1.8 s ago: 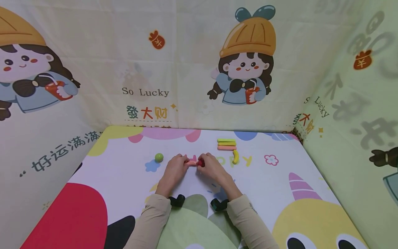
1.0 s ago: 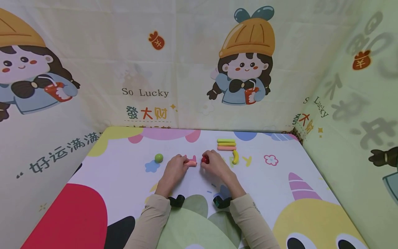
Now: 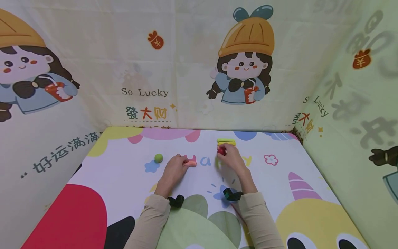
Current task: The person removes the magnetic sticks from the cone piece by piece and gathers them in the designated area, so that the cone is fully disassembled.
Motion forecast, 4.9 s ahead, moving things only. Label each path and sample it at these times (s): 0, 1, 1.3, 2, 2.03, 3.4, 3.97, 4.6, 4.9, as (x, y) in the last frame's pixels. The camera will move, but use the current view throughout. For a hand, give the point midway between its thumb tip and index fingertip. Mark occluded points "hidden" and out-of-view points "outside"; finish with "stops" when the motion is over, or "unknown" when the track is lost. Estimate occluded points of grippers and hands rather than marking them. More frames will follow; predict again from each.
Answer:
red magnetic ball: (221, 151) (229, 150) (231, 149) (242, 147) (243, 147) (247, 150) stops
right hand: (219, 152) (226, 152) (228, 150) (241, 146) (242, 146) (247, 149) (248, 147) (244, 143) (239, 143)

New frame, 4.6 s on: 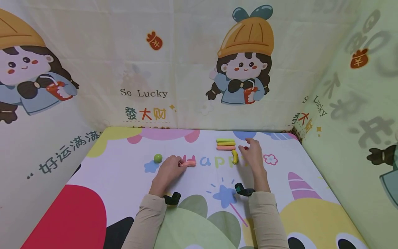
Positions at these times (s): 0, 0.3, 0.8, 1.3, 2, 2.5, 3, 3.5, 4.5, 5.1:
curved pink magnetic stick: (188, 163) (190, 164) (192, 166) (192, 166) (192, 166) (192, 166) (192, 166) (193, 166) (194, 166) (196, 167)
left hand: (183, 168) (185, 168) (188, 168) (189, 168) (188, 167) (187, 166) (188, 168) (189, 169) stops
right hand: (244, 143) (238, 143) (230, 145) (223, 147) (223, 148) (223, 148) (223, 149) (223, 149) (214, 149) (203, 157)

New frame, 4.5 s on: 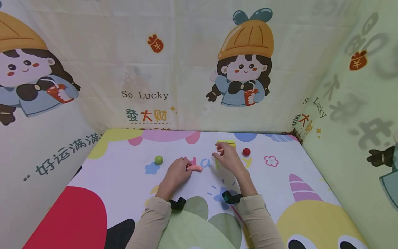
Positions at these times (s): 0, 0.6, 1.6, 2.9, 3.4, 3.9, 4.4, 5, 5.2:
curved pink magnetic stick: (195, 167) (196, 168) (195, 167) (198, 167) (198, 166) (206, 162) (208, 160) (211, 159) hidden
right hand: (214, 150) (203, 158) (197, 169) (200, 169) (199, 168) (205, 164) (207, 165) (210, 163) (212, 162)

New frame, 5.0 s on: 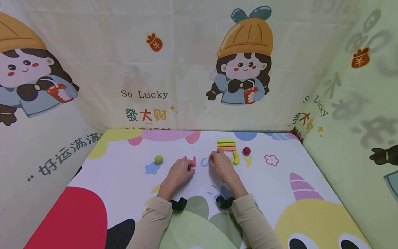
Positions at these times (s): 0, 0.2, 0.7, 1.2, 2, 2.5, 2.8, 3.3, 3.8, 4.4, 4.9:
red magnetic ball: hidden hidden hidden hidden hidden hidden hidden (169, 187) (180, 187) (184, 185) (184, 185)
left hand: (193, 170) (193, 170) (193, 170) (193, 171) (193, 171) (193, 171) (193, 172) (186, 174) (188, 170) (192, 171) (192, 171)
right hand: (210, 162) (212, 162) (215, 160) (215, 160) (213, 160) (213, 159) (212, 159) (208, 160) (201, 164) (196, 169) (194, 169)

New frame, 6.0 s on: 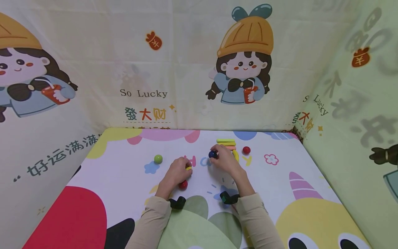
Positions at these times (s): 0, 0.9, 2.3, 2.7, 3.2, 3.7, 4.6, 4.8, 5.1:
dark blue magnetic ball: (213, 155) (239, 147) (256, 154) stops
right hand: (210, 156) (238, 147) (256, 154) (256, 155) (255, 154) (257, 151) (238, 147) (235, 148) (228, 150)

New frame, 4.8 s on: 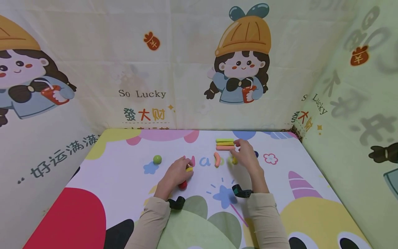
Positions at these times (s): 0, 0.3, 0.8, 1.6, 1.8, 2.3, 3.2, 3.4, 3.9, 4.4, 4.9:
curved yellow magnetic stick: (189, 169) (189, 170) (190, 167) (195, 165) (195, 165) (196, 165) (198, 166) stops
red magnetic ball: (183, 185) (183, 185) (184, 182) (188, 180) (189, 180) (189, 180) hidden hidden hidden hidden hidden
right hand: (233, 147) (227, 150) (215, 153) (202, 163) (201, 165) (199, 167) stops

